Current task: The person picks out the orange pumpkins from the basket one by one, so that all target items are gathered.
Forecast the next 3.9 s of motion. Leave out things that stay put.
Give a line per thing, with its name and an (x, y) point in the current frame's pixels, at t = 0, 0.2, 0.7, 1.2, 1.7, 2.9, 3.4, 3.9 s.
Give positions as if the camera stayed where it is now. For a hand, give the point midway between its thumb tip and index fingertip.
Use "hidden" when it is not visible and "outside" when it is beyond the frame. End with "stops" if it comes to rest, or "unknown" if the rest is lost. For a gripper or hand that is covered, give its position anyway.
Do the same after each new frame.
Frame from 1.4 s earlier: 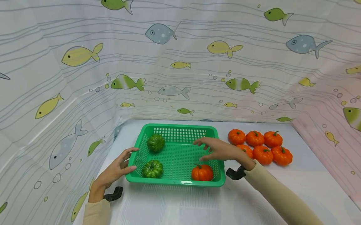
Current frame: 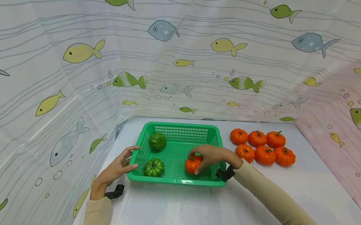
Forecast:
small orange pumpkin: (195, 165) (192, 160) (194, 155) (200, 152) (208, 147) (235, 152) (246, 161) (253, 171)
right hand: (188, 167) (186, 162) (187, 157) (193, 152) (203, 147) (231, 152) (242, 161) (249, 170)

